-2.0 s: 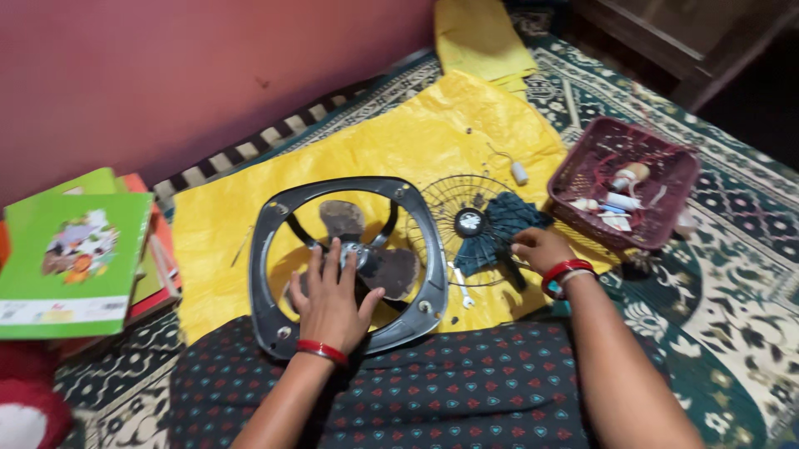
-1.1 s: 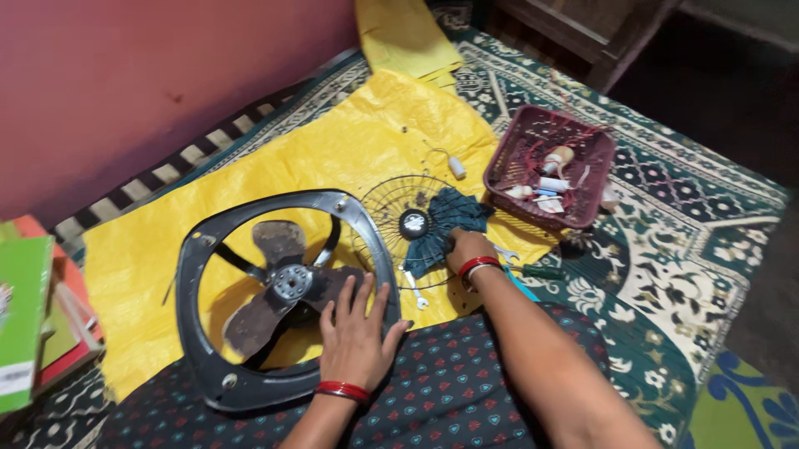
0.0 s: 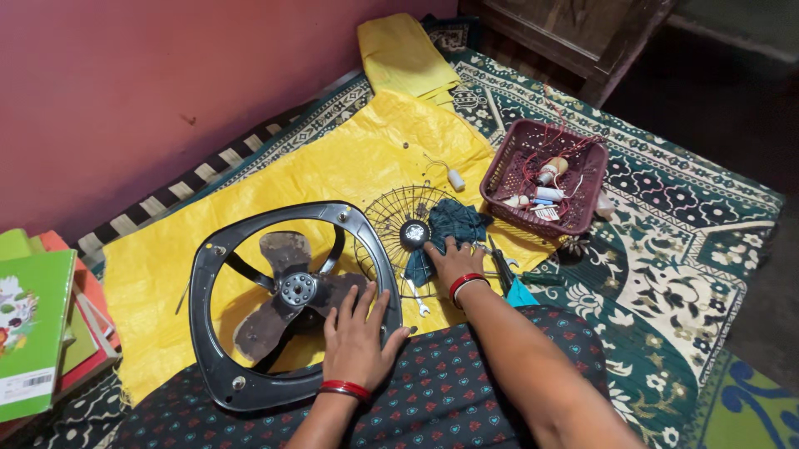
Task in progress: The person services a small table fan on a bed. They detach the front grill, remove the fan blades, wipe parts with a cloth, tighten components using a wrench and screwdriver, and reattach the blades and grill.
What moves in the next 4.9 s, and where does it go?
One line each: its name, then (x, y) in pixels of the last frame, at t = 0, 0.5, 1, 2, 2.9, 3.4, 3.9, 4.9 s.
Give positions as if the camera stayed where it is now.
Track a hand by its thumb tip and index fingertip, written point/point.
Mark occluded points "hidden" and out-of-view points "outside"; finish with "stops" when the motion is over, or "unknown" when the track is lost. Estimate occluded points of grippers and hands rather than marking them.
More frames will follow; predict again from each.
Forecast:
round wire fan grill: (415, 234) (408, 219) (417, 202) (295, 272) (295, 272) (293, 277) (299, 276) (304, 267)
black fan frame with blades: (296, 299) (296, 297) (298, 295) (306, 285) (309, 280) (305, 283) stops
left hand: (406, 330)/(384, 292) (407, 332)/(384, 288) (408, 330)/(383, 289) (262, 311)/(196, 284) (254, 287)/(216, 265) (253, 293)/(211, 271) (254, 298)/(211, 281) (260, 295)/(220, 284)
right hand: (445, 279)/(427, 243) (430, 280)/(424, 230) (454, 234)/(428, 220) (343, 353)/(316, 304) (312, 368)/(296, 312) (317, 365)/(295, 314) (346, 281)/(368, 246) (348, 264)/(369, 241)

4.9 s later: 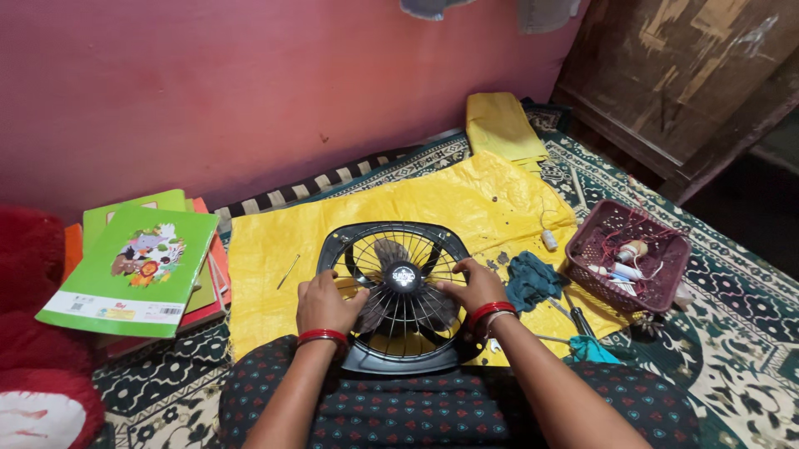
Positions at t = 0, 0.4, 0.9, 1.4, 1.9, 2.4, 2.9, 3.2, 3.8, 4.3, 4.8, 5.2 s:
round wire fan grill: (402, 279) (403, 282) (403, 280) (404, 282) (406, 282) (401, 283) (395, 289) (396, 288) (398, 295) (398, 294) (397, 288) (397, 288)
left hand: (366, 292)/(334, 275) (366, 294)/(334, 269) (368, 290)/(336, 269) (340, 283)/(332, 264) (340, 339)/(331, 318) (425, 334)/(403, 282) (433, 334)/(398, 280) (429, 325)/(397, 277) (435, 285)/(414, 246) (435, 284)/(412, 245) (268, 204)/(257, 202) (434, 265)/(417, 232)
right hand: (439, 287)/(458, 272) (436, 291)/(462, 276) (440, 288)/(466, 272) (447, 290)/(464, 273) (419, 323)/(419, 303) (492, 324)/(490, 304) (460, 344)/(474, 300) (458, 345)/(471, 300) (457, 350)/(471, 299) (499, 308)/(499, 300) (508, 301)/(517, 299) (510, 306)/(519, 303)

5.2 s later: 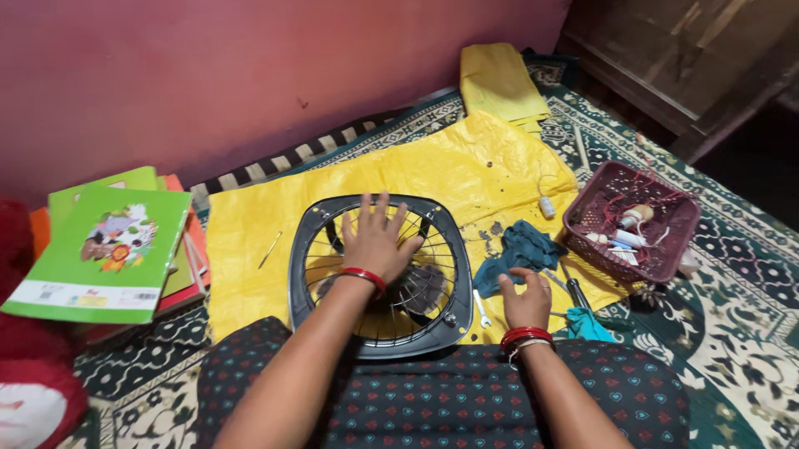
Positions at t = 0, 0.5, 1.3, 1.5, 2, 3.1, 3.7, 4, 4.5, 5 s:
round wire fan grill: (381, 264) (379, 275) (366, 275) (366, 275) (370, 279) (373, 280) (376, 287) (380, 285) (386, 277) (390, 278)
small metal nut: (489, 163) (489, 163) (489, 163) (489, 163) (489, 163) (489, 163) (486, 171) (483, 186) (443, 207) (439, 210)
left hand: (418, 240)/(399, 204) (432, 244)/(414, 212) (427, 247)/(411, 209) (427, 249)/(412, 212) (428, 247)/(412, 213) (429, 255)/(415, 216) (434, 265)/(414, 225) (437, 255)/(418, 215) (439, 246)/(418, 214) (442, 244)/(421, 212)
right hand: (502, 277)/(512, 275) (475, 290)/(484, 279) (449, 285)/(485, 241) (439, 296)/(459, 259) (464, 275)/(469, 256) (493, 196)/(497, 183) (485, 174)/(490, 174) (484, 197)/(485, 191) (449, 222)/(445, 205) (450, 221)/(444, 210)

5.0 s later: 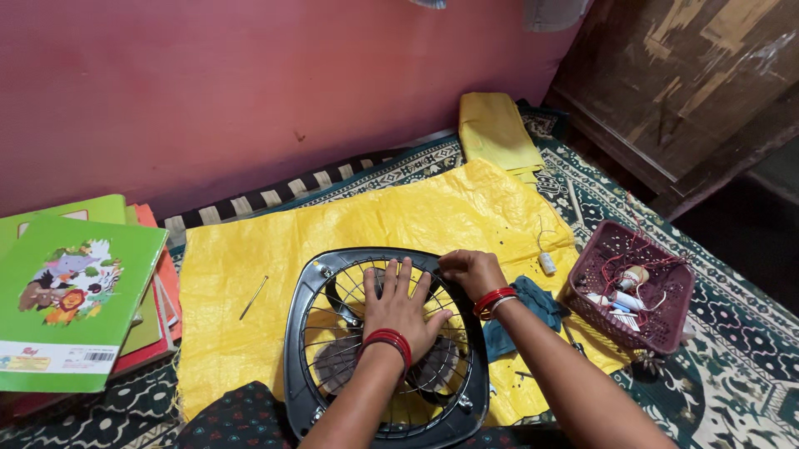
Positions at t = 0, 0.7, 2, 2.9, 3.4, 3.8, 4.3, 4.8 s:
maroon plastic basket of parts: (632, 286) (632, 286) (632, 286) (632, 286) (632, 286) (632, 286) (632, 289) (627, 304)
left hand: (449, 309)/(425, 270) (450, 309)/(427, 271) (448, 313)/(424, 274) (446, 312)/(423, 271) (441, 312)/(420, 273) (426, 313)/(411, 271) (421, 301)/(405, 262) (462, 328)/(456, 294)
right hand: (449, 276)/(443, 263) (444, 268)/(444, 268) (438, 273)/(436, 268) (449, 271)/(440, 258) (469, 279)/(476, 273) (612, 319)/(625, 314) (557, 325)/(574, 320) (549, 337)/(555, 328)

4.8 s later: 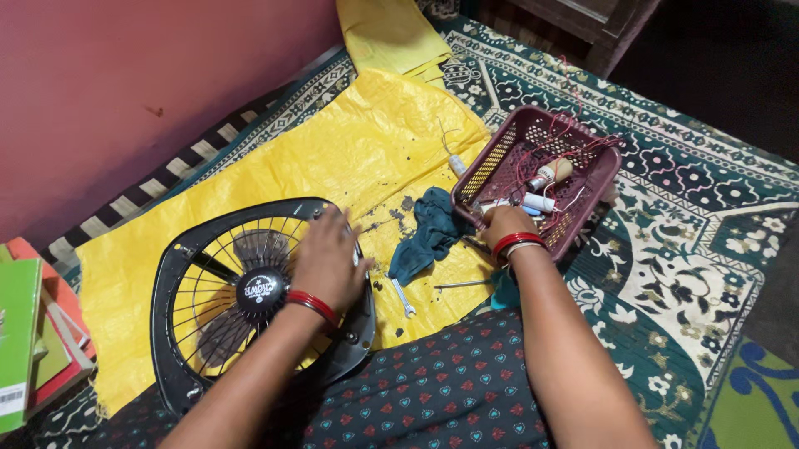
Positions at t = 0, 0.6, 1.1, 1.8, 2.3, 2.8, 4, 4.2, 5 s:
maroon plastic basket of parts: (538, 180) (537, 184) (539, 181) (536, 181) (538, 179) (535, 177) (520, 185) (522, 186) (515, 182)
left hand: (367, 257)/(355, 224) (399, 283)/(394, 284) (422, 266)/(414, 257) (472, 262)/(481, 242) (479, 261)/(488, 244) (479, 265)/(481, 252) (475, 291)/(479, 268) (476, 291)/(480, 269) (473, 315)/(468, 282)
right hand: (478, 235)/(485, 224) (458, 275)/(468, 257) (459, 274)/(466, 256) (532, 214)/(535, 197) (514, 239)/(508, 220) (507, 239)/(516, 185) (583, 181)/(588, 170) (528, 192)/(551, 164) (455, 231)/(460, 197)

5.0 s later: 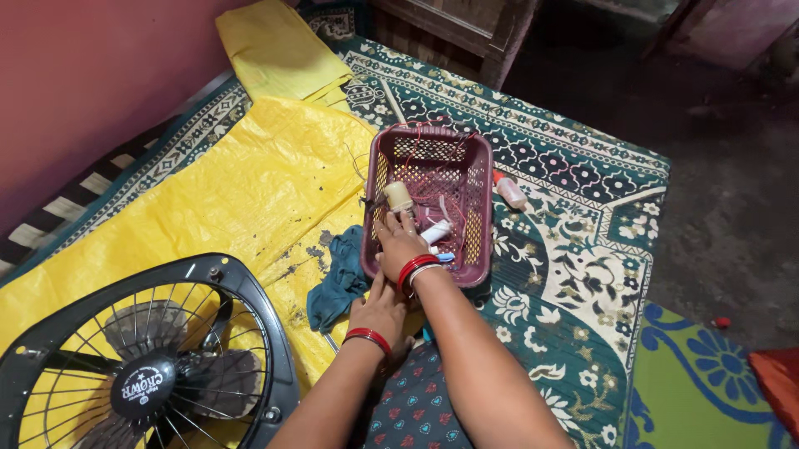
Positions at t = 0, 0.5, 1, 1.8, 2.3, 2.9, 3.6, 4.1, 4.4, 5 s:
maroon plastic basket of parts: (428, 203) (428, 204) (446, 171) stops
dark teal cloth: (340, 277) (340, 277) (340, 277) (340, 277) (349, 267) (386, 221) stops
thin metal rod: (396, 317) (396, 317) (396, 317) (396, 317) (396, 317) (392, 304) (380, 232) (420, 210) (390, 243) (398, 247)
left hand: (409, 344)/(399, 309) (375, 328)/(366, 291) (275, 402)/(266, 341) outside/(196, 412) outside/(251, 412) outside/(250, 423) outside/(268, 438) outside/(262, 447) outside/(269, 442) (257, 397)/(234, 361)
right hand: (379, 257)/(379, 221) (383, 250)/(382, 230) (452, 209)/(454, 196) (431, 244)/(438, 221) (368, 252)/(364, 234) (407, 299)/(397, 292) (383, 237)/(384, 222) (416, 210)/(413, 204) (400, 238)/(397, 217) (351, 308)/(353, 294)

